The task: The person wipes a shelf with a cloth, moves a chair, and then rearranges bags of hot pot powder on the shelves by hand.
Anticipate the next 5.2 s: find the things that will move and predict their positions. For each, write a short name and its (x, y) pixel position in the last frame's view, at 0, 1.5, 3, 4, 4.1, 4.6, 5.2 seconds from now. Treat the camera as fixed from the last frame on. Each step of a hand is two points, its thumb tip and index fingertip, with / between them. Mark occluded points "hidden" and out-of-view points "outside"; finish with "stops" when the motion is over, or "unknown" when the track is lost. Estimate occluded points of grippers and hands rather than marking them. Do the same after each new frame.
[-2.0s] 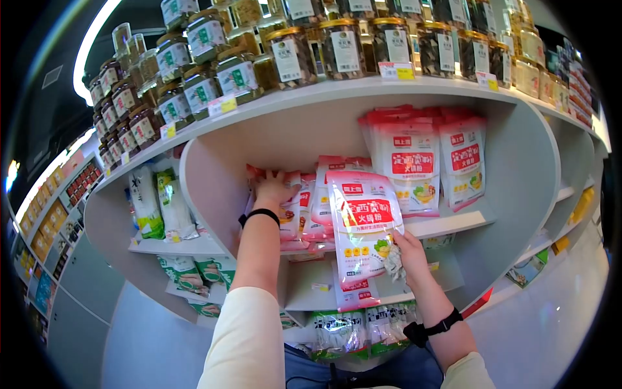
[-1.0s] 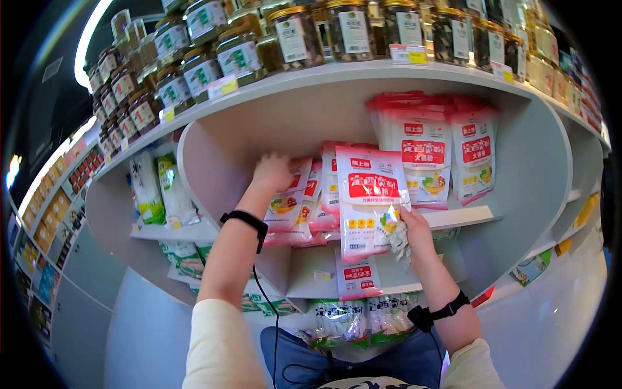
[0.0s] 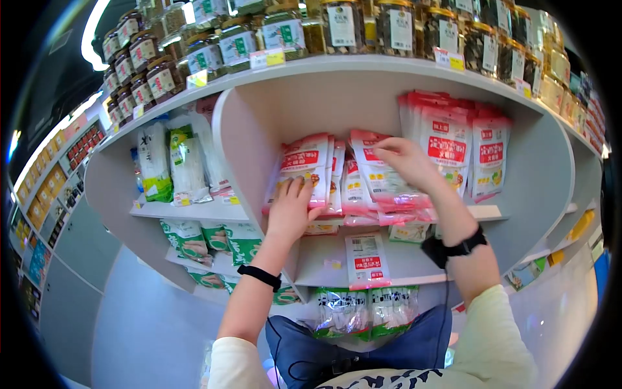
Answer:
crumpled grey-white cloth: hidden hidden (486, 170) (473, 181) (472, 181) hidden hidden
pink and white hot pot powder bag: (387, 172) (373, 156) stops
pink and white hot pot powder bag: (444, 154) (444, 154) (451, 159) (453, 165) (453, 163) (448, 172) (433, 176)
pink and white hot pot powder bag: (490, 159) (490, 159) (495, 168) (492, 190) (491, 190) (488, 192) (490, 201)
left hand: (321, 207)/(310, 180) (387, 180)/(366, 144) (444, 147)/(433, 141) (449, 142)/(435, 142) (446, 137)/(432, 138) (431, 139)/(422, 140) (403, 141)/(404, 148)
right hand: (378, 157)/(379, 152) (383, 183)/(382, 187) (470, 163)/(478, 154) (463, 189)/(469, 161) (463, 188)/(468, 162) (461, 196)/(465, 168) (469, 201)/(464, 176)

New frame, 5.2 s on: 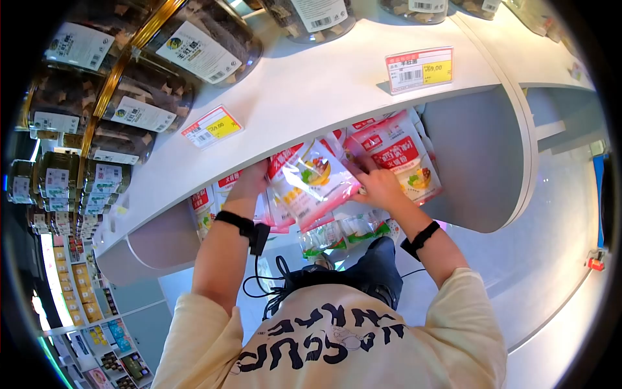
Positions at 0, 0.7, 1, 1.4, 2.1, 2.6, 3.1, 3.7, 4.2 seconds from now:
pink and white hot pot powder bag: (306, 178) (330, 172) (340, 173) (332, 173) (334, 175) (321, 188) (327, 159) (335, 155) (334, 152)
pink and white hot pot powder bag: (401, 160) (401, 160) (401, 160) (420, 165) (396, 170) (391, 145) (391, 145) (402, 163) (404, 168)
left hand: (268, 139)/(275, 139) (286, 140)/(256, 135) (341, 140)/(331, 112) (334, 133)/(327, 106) (315, 131)/(309, 126) (311, 155)/(309, 134) (355, 215)/(324, 170) (340, 209)/(310, 164) (330, 209)/(305, 164)
right hand: (354, 197)/(346, 166) (364, 178)/(363, 174) (366, 173)/(364, 163) (407, 149)/(435, 138) (410, 145)/(413, 141) (301, 137)/(306, 122) (308, 122)/(310, 113) (389, 202)/(394, 168) (402, 194)/(401, 167)

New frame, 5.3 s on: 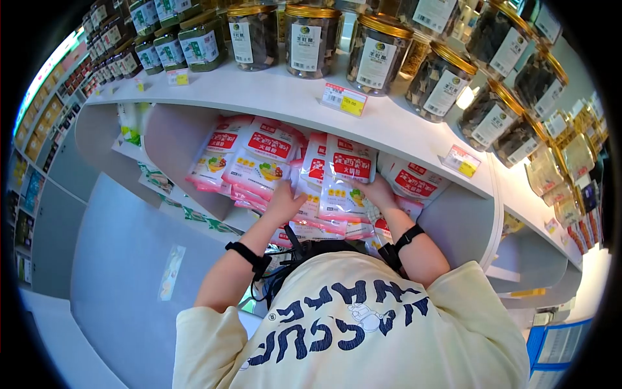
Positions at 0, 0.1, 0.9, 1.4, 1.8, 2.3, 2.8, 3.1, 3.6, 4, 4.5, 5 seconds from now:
crumpled grey-white cloth: (372, 211) (371, 210) hidden hidden (353, 213) (346, 214) (339, 214) (343, 234) (340, 232) (338, 229) (346, 232) (361, 235)
pink and white hot pot powder bag: (216, 154) (216, 154) (216, 154) (216, 154) (216, 154) (216, 154) (216, 154) (216, 154) (232, 149) (214, 154) stops
pink and white hot pot powder bag: (348, 179) (345, 177) (342, 184) (339, 173) (329, 179) (328, 177) (307, 172) (311, 176) (317, 180) (313, 175) (322, 180) (319, 168)
pink and white hot pot powder bag: (405, 211) (405, 211) (405, 211) (405, 211) (405, 211) (405, 211) (405, 211) (405, 211) (405, 211) (405, 211) (405, 211) (389, 225)
left hand: (310, 199)/(295, 184) (312, 204)/(297, 204) (324, 190)/(302, 173) (331, 176)/(309, 169) (304, 158)/(282, 130) (281, 160)/(266, 137) (297, 187)/(303, 158) (302, 183)/(301, 148) (227, 136)/(227, 120) (239, 151)/(235, 130) (264, 192)/(273, 158) (300, 211)/(321, 186)
right hand: (350, 182)/(360, 175) (348, 185)/(357, 179) (344, 193)/(347, 183) (343, 178)/(341, 179) (333, 185)/(356, 169) (328, 182)/(359, 164) (328, 172)/(353, 164) (335, 203)/(355, 193) (331, 198)/(350, 196) (331, 192)/(335, 195) (347, 194)/(348, 196) (359, 203)/(363, 207)

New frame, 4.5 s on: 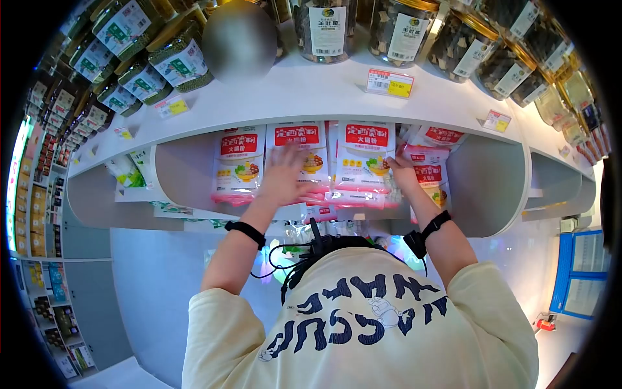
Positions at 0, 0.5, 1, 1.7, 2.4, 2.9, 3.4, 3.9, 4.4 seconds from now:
crumpled grey-white cloth: (394, 194) (407, 193) (401, 207) (401, 163) (403, 198) (407, 194) (391, 193) (436, 256) (433, 226)
pink and white hot pot powder bag: (297, 156) (305, 158) (305, 158) (305, 158) (305, 158) (307, 158) (299, 156) (309, 148) (324, 150)
pink and white hot pot powder bag: (364, 156) (364, 149) (374, 151) (367, 150) (368, 147) (365, 150) (357, 151) (377, 144) (377, 144)
pink and white hot pot powder bag: (428, 178) (431, 180) (431, 182) (430, 172) (430, 180) (430, 180) (430, 180) (427, 185) (439, 169)
left hand: (314, 187)/(311, 151) (350, 191)/(364, 161) (362, 205)/(386, 182) (361, 194)/(378, 170) (374, 190)/(389, 172) (311, 195)/(320, 152) (309, 197)/(307, 151) (349, 175)/(356, 136) (422, 123)/(416, 109)
right hand: (385, 159)/(385, 159) (397, 163)/(400, 165) (389, 180)/(386, 179) (391, 150)/(390, 149) (389, 175)/(387, 172) (394, 155)/(394, 151) (378, 156)/(382, 161) (431, 219)/(429, 226) (446, 197)/(442, 191)

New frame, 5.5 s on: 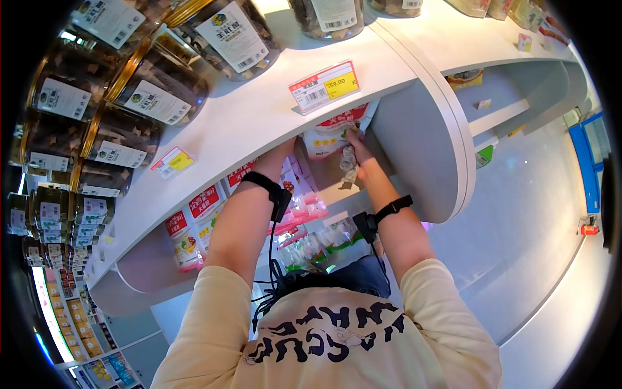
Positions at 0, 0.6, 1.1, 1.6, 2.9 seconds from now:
crumpled grey-white cloth: (349, 167) (349, 221) (375, 233) (359, 208) (357, 245)
pink and white hot pot powder bag: (336, 124) (342, 161) (349, 162) (349, 152) (333, 164)
left hand: (291, 109)/(289, 103) (312, 124)/(321, 121) (332, 147)/(324, 147) (337, 149)/(323, 140) (264, 180)/(270, 171)
right hand: (346, 131)/(339, 135) (357, 176)/(353, 174) (366, 196)/(365, 199) (367, 178)/(368, 178) (339, 213)/(339, 217)

